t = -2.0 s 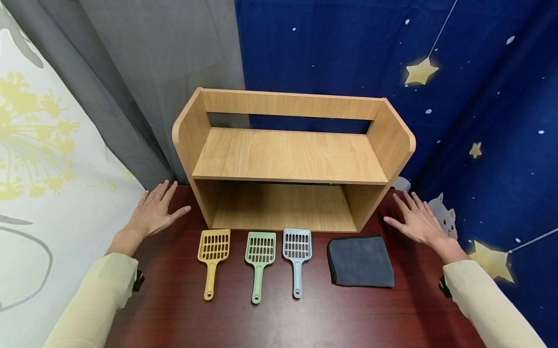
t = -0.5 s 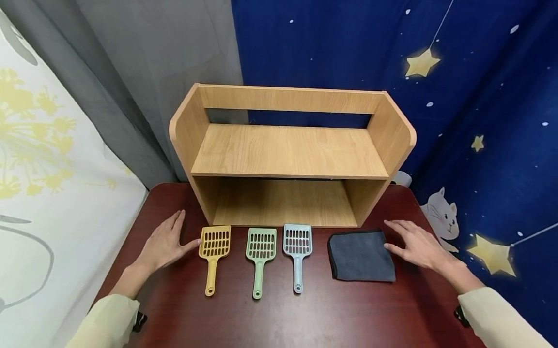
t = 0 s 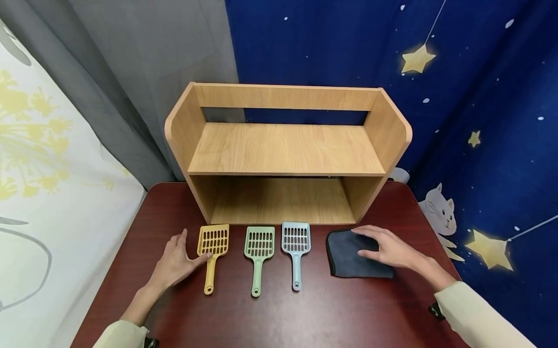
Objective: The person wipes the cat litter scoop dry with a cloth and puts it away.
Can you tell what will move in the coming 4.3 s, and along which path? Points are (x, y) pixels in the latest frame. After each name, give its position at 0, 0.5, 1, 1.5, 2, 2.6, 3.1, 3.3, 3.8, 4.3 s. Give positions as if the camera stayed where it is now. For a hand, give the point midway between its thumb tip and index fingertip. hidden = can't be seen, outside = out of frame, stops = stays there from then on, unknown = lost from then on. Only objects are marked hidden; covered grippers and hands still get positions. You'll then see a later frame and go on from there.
yellow litter scoop: (213, 248) (213, 248) (215, 249) (215, 248) (216, 248) (216, 246) (230, 238) (241, 234) (265, 232) (285, 233)
dark gray cloth: (358, 255) (358, 255) (358, 255) (358, 256) (361, 256) (369, 250) (359, 245) (356, 243) (341, 230) (327, 210)
left hand: (191, 244) (198, 254) (201, 256) (198, 260) (197, 262) (194, 257) (209, 246) (220, 240) (245, 234) (264, 234)
right hand: (352, 243) (333, 239) (326, 239) (327, 241) (336, 233) (349, 226) (352, 221) (350, 221) (342, 214) (330, 201)

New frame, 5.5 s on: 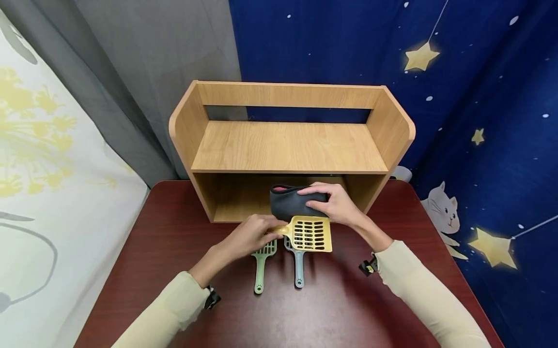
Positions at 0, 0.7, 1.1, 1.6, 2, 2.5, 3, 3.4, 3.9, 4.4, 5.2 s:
yellow litter scoop: (300, 232) (286, 224) (296, 218) (287, 222) (297, 218) (288, 223) (286, 226) (294, 226) (294, 226) (288, 225) (292, 222)
dark gray cloth: (296, 203) (335, 221) (308, 242) (330, 226) (298, 247) (329, 227) (335, 218) (314, 221) (315, 223) (310, 221) (329, 221)
left hand: (279, 232) (265, 227) (274, 223) (267, 226) (275, 223) (267, 225) (266, 227) (278, 227) (279, 226) (281, 226) (274, 224)
right hand: (300, 199) (335, 199) (318, 209) (328, 204) (312, 213) (330, 205) (334, 203) (299, 214) (299, 214) (291, 215) (324, 206)

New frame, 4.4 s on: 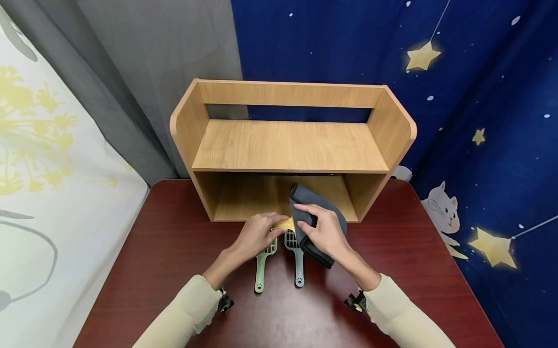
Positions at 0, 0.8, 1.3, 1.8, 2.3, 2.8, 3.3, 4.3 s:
yellow litter scoop: (289, 224) (293, 222) (287, 214) (289, 212) (298, 207) (291, 210) (295, 209) (285, 211)
dark gray cloth: (311, 220) (330, 220) (337, 226) (329, 230) (302, 234) (322, 229) (305, 232) (327, 232)
left hand: (282, 225) (275, 223) (268, 218) (271, 216) (281, 216) (273, 215) (278, 216) (263, 216)
right hand: (292, 214) (325, 205) (341, 209) (323, 221) (290, 232) (326, 217) (297, 228) (333, 219)

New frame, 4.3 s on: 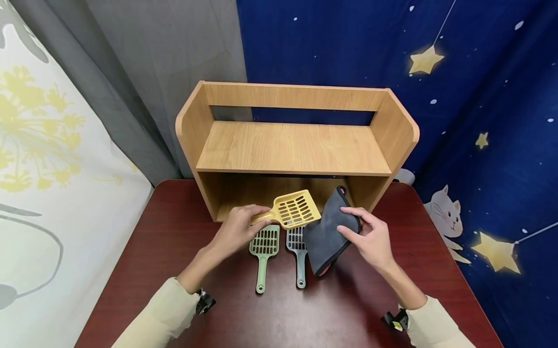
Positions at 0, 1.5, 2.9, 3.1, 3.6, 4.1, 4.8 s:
yellow litter scoop: (288, 212) (240, 140) stops
dark gray cloth: (329, 233) (343, 238) stops
left hand: (266, 217) (224, 147) (231, 140) (230, 144) (242, 191) (251, 231) (257, 249)
right hand: (335, 220) (346, 223) stops

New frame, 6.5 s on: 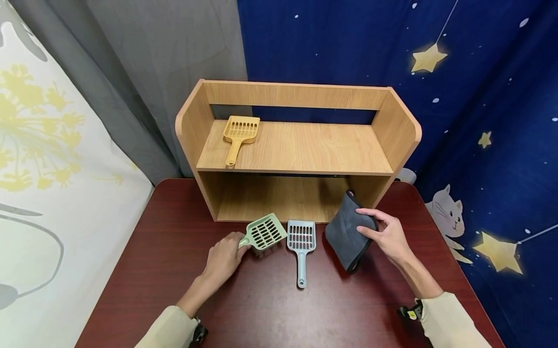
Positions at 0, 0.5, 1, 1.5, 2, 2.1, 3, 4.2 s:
green litter scoop: (260, 236) (272, 224) (293, 226) (305, 236) (308, 239) (305, 238) (305, 239) (288, 223)
dark gray cloth: (350, 232) (348, 226) (342, 216) (327, 212) (311, 207) (313, 207) (307, 208) (336, 224)
left hand: (242, 244) (253, 230) (274, 228) (286, 235) (289, 238) (286, 237) (287, 238) (270, 225)
right hand: (353, 220) (353, 214) (346, 206) (329, 207) (314, 206) (317, 207) (309, 206) (335, 204)

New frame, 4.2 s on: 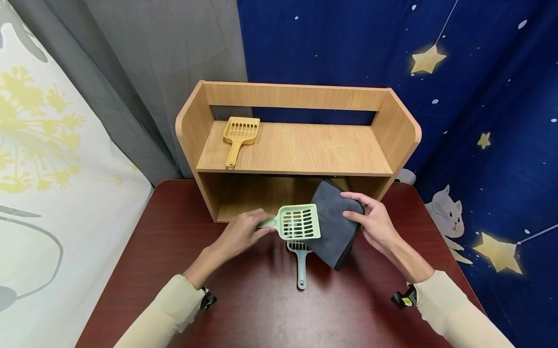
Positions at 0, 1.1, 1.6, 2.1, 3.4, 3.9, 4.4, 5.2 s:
green litter scoop: (289, 223) (298, 214) (289, 218) (302, 217) (285, 222) (290, 228) (287, 230) (293, 230)
dark gray cloth: (336, 224) (301, 243) (332, 221) (299, 246) (334, 221) (326, 227) (312, 237) (317, 235)
left hand: (270, 225) (280, 220) (271, 223) (284, 222) (267, 226) (274, 230) (284, 232) (281, 231)
right hand: (336, 205) (315, 213) (333, 202) (312, 214) (336, 205) (315, 212) (288, 218) (299, 220)

